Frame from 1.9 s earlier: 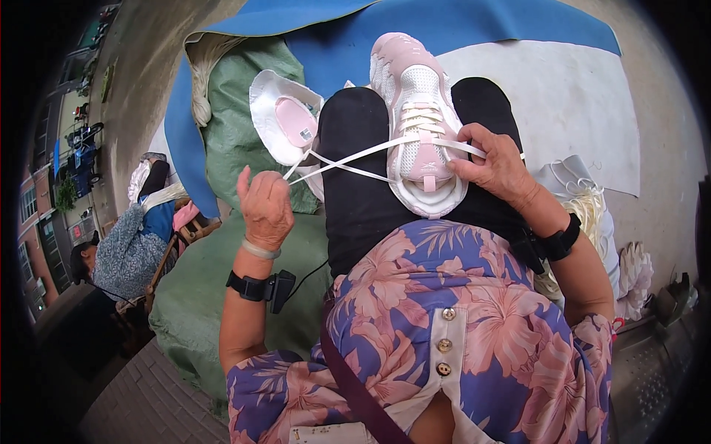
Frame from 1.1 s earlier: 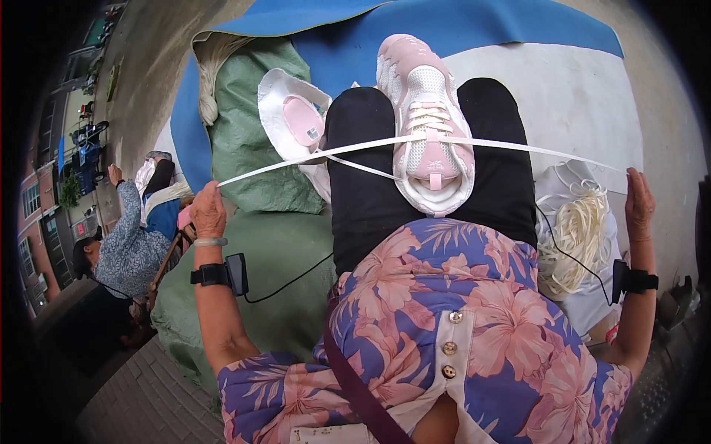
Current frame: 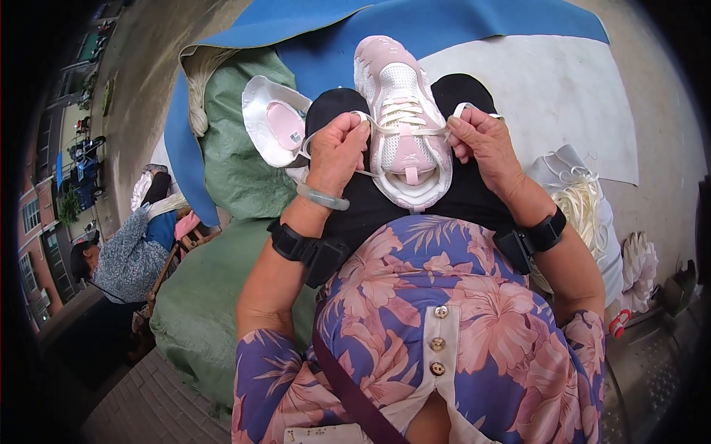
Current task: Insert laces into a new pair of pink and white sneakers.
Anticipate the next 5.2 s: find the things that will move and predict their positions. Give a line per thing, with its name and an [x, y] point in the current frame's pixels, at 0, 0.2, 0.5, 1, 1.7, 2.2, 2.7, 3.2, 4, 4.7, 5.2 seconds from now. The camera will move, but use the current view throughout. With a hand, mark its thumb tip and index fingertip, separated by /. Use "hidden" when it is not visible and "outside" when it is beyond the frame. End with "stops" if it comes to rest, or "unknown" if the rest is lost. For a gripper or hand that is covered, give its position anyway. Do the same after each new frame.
white shoelace: [405, 129] [405, 130] [404, 129] [408, 125] [410, 123] [408, 119] [409, 113] [412, 127] [406, 128] [424, 129] [418, 120]
left hand: [367, 120]/[371, 129] [362, 127]/[365, 133] [364, 133]/[367, 138] [372, 130]/[372, 140] [389, 133]/[376, 127] [393, 150]/[384, 133] [393, 140]/[391, 128] [367, 125]/[360, 115] [365, 112]/[370, 126] [408, 137]/[405, 128] [420, 141]/[412, 139]
right hand: [452, 119]/[452, 131] [445, 123]/[443, 132] [441, 125]/[440, 129] [438, 136]/[443, 130] [439, 152]/[445, 126] [422, 150]/[421, 138] [418, 152]/[414, 145] [515, 188]/[519, 184] [501, 179]/[494, 172] [445, 166]/[446, 136] [437, 144]/[433, 125]

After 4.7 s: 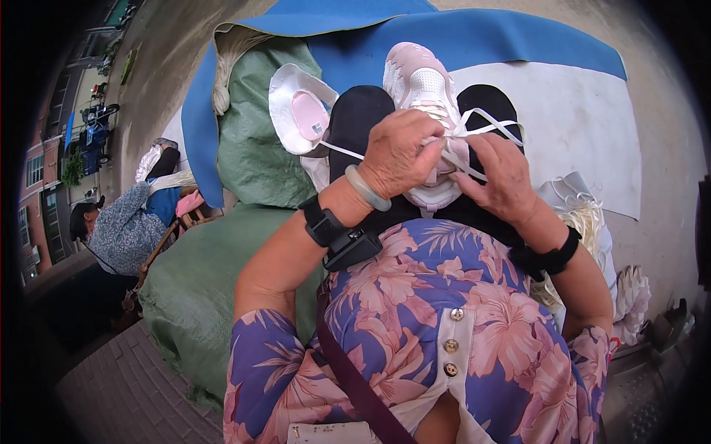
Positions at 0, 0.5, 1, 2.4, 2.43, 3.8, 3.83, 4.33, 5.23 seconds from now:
white shoelace: [450, 134] [444, 126] [450, 132] [433, 135] [433, 135] [431, 129] stops
left hand: [435, 139]/[433, 130] [443, 146]/[435, 143] [444, 145]/[436, 143] [238, 136]/[248, 145] [242, 137]/[252, 146] [445, 164]/[447, 165] [445, 164]/[447, 165] [449, 159]/[452, 160] [447, 156]/[451, 159]
right hand: [464, 172]/[470, 144] [459, 152]/[457, 133] [456, 156]/[458, 129] [570, 183]/[570, 176] [573, 184]/[572, 177] [464, 148]/[463, 148] [464, 149]/[464, 148] [463, 146]/[470, 147] [459, 150]/[464, 145]

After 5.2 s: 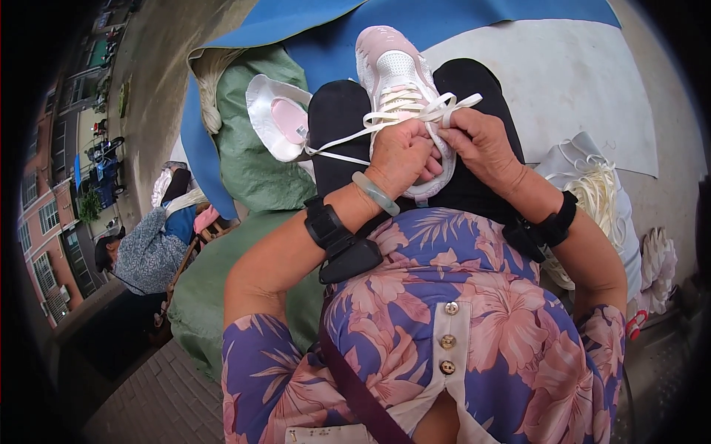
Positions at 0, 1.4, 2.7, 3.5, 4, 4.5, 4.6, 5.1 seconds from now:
pink and white sneaker upper: [401, 105] [404, 112] [416, 103] stops
white shoelace: [407, 114] [408, 125] [428, 117] [428, 110] stops
left hand: [433, 140]/[440, 142] [375, 179]/[372, 188] [320, 147]/[317, 149] [394, 110]/[389, 114] [392, 109]/[385, 115] [404, 117]/[393, 118] [404, 119]/[393, 120] [402, 124]/[395, 120]
right hand: [445, 132]/[450, 126] [457, 108]/[453, 110] [424, 147]/[420, 151] [424, 140]/[431, 150] [429, 142]/[434, 149] [428, 141]/[433, 148] [428, 141]/[433, 148] [436, 143]/[430, 147]

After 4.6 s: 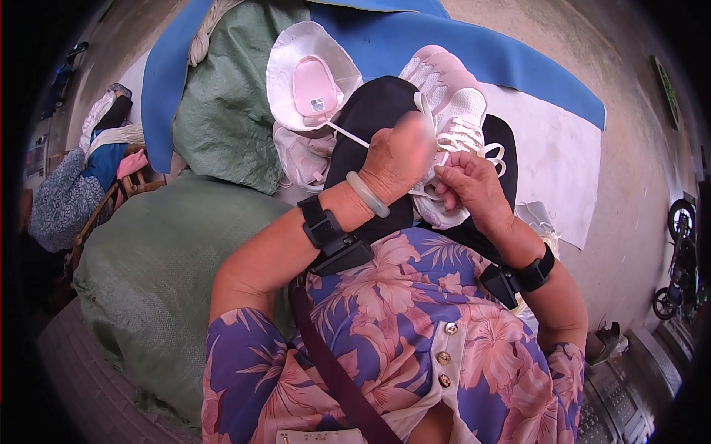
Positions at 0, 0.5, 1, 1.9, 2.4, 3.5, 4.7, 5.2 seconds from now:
pink and white sneaker upper: [452, 131] [451, 131] [451, 132] [450, 130] [445, 128] [439, 131] [443, 115] [446, 120]
white shoelace: [457, 141] [456, 139] [455, 140] [455, 136] [450, 132] [441, 139] [447, 117] [446, 113]
unlaced pink and white sneaker upper: [312, 78] [312, 78] [312, 78] [312, 78] [312, 78] [312, 78] [338, 41] [393, 89]
left hand: [426, 139]/[418, 136] [422, 142]/[418, 136] [430, 141]/[424, 132] [433, 142]/[424, 137] [418, 131]/[414, 130] [379, 119]/[379, 116] [282, 56]/[297, 67] [374, 178]/[364, 137]
right hand: [439, 167]/[440, 175] [446, 172]/[437, 173] [444, 168]/[440, 168] [439, 161]/[432, 162] [431, 154]/[425, 154] [480, 178]/[483, 188] [482, 131]/[478, 144] [471, 134]/[467, 143]

